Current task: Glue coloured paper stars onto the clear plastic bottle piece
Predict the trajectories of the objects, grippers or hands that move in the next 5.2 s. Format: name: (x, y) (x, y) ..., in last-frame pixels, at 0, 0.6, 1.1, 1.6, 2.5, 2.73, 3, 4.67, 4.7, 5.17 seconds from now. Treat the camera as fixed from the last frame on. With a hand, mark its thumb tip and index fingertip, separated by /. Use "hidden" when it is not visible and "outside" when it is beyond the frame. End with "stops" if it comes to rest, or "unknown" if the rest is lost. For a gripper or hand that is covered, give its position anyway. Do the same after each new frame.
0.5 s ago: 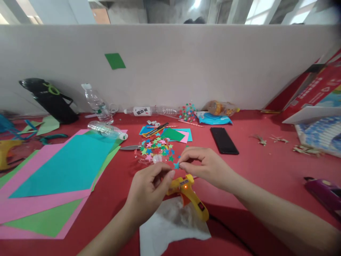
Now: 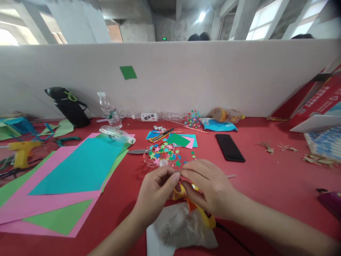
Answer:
yellow hot glue gun: (191, 195) (190, 192) (189, 178) (195, 145) (196, 162) (196, 162) (196, 162) (192, 166) (192, 167) (183, 174)
teal paper star: (178, 171) (148, 153) (142, 150) (150, 152) (158, 156) (158, 155) (158, 155) (159, 156) (159, 156) (144, 149)
left hand: (180, 173)/(179, 185) (146, 156)/(149, 163) (140, 152)/(143, 157) (148, 155)/(151, 159) (157, 160)/(158, 167) (157, 160)/(159, 167) (157, 160)/(158, 168) (157, 162)/(158, 167) (157, 163)/(158, 166) (143, 151)/(145, 155)
right hand: (185, 181)/(179, 179) (189, 207)/(205, 204) (200, 187)/(208, 188) (193, 164)/(193, 160) (186, 169)/(183, 172) (186, 169)/(183, 171) (185, 169)/(185, 173) (182, 173)/(180, 170) (182, 173)/(180, 170) (180, 187)/(182, 191)

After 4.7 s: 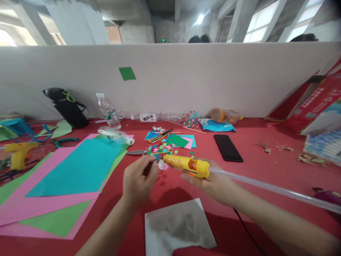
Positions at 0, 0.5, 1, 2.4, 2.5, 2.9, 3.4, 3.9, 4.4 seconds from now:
yellow hot glue gun: (190, 167) (182, 175) (184, 190) (185, 193) stops
teal paper star: (158, 157) (143, 149) (152, 155) (171, 173) (172, 174) (170, 173) stops
left hand: (156, 164)/(157, 167) (141, 152)/(144, 156) (153, 159)/(154, 163) (162, 177)/(165, 172) (163, 178)/(166, 172) (163, 178)/(169, 174) (164, 178)/(169, 176) (165, 176)/(169, 176) (165, 176)/(169, 178)
right hand: (181, 173)/(179, 171) (179, 187)/(180, 191) (179, 188)/(193, 195) (175, 173)/(176, 176) (174, 174)/(176, 177) (174, 173)/(176, 178) (173, 172)/(176, 178) (172, 171)/(171, 174) (171, 171)/(168, 172)

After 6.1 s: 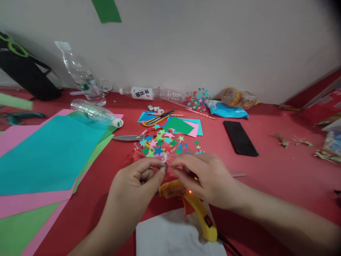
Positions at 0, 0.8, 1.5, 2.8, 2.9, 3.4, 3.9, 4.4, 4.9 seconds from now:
pink paper star: hidden hidden hidden hidden hidden hidden hidden (168, 178) (180, 194)
left hand: (165, 169)/(165, 171) (163, 167)/(165, 167) (160, 171)/(159, 169) (152, 163)/(155, 162) (155, 163)/(155, 160) (148, 163)/(155, 159) (149, 164)/(156, 160) (161, 183)/(165, 184) (183, 197)/(179, 209)
right hand: (175, 170)/(171, 169) (177, 170)/(173, 170) (178, 169)/(174, 170) (184, 165)/(179, 165) (183, 165)/(178, 165) (167, 161)/(166, 159) (172, 154)/(171, 159) (178, 183)/(175, 185) (195, 207)/(187, 203)

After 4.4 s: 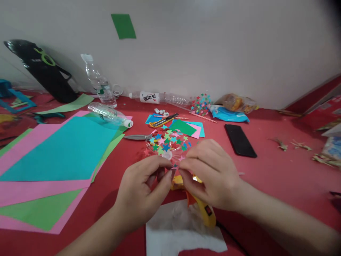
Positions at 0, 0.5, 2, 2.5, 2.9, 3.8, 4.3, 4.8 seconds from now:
yellow hot glue gun: (193, 193) (193, 193) (228, 146) (221, 169) (216, 170) (214, 170) stops
pink paper star: (175, 168) (185, 180) (157, 150) (162, 156) (164, 159) stops
left hand: (169, 172)/(172, 174) (187, 183)/(184, 193) (158, 154)/(156, 163) (158, 158)/(161, 165) stops
right hand: (183, 170)/(181, 173) (197, 190)/(190, 188) (221, 169)/(214, 168) (209, 185)/(203, 186) (204, 183)/(203, 185) (204, 183)/(210, 192) (203, 182)/(208, 192) (203, 182)/(206, 190)

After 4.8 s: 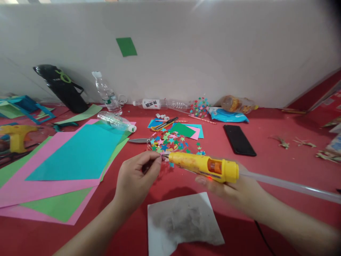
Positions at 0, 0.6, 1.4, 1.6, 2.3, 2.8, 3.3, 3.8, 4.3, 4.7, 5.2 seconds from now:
yellow hot glue gun: (207, 167) (201, 168) (190, 194) stops
pink paper star: (163, 156) (142, 140) (166, 163) (170, 172) (184, 154) (180, 160) (176, 165) (172, 169) (172, 169) (172, 169) hidden
left hand: (158, 158)/(161, 164) (138, 144)/(143, 148) (163, 163)/(164, 170) (166, 172)/(164, 180) (150, 160)/(157, 156) (158, 161)/(159, 162) (164, 166)/(167, 169) (166, 170)/(171, 168) (165, 169)/(172, 170) (165, 165)/(172, 170) (165, 164)/(169, 169)
right hand: (195, 175)/(200, 184) (198, 185)/(191, 181) (188, 174)/(187, 177) (178, 171)/(176, 173) (189, 155)/(188, 162) (176, 167)/(176, 174) (175, 171)/(175, 174) (178, 173)/(177, 177) (178, 169)/(177, 175) (176, 168)/(176, 173) (177, 165)/(177, 169)

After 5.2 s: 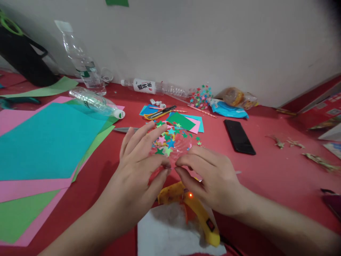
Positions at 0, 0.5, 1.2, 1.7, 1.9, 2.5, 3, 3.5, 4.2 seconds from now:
clear plastic bottle piece with stars: (172, 144) (171, 144) (171, 143) (172, 144) (172, 143) (171, 143) (170, 143) (167, 142) (164, 142)
teal paper star: hidden hidden hidden hidden hidden hidden hidden (192, 149) (184, 159)
left hand: (163, 165)/(167, 171) (164, 163)/(166, 168) (161, 161)/(166, 166) (162, 167)/(170, 172) (164, 165)/(170, 171) (167, 162)/(171, 166) (164, 160)/(169, 166) (156, 153)/(162, 150) (122, 131)/(124, 149)
right hand: (179, 168)/(178, 171) (180, 166)/(179, 170) (180, 168)/(179, 173) (178, 169)/(177, 171) (179, 170)/(176, 173) (180, 171)/(177, 175) (179, 169)/(176, 169) (186, 162)/(182, 164) (193, 157)/(187, 156)

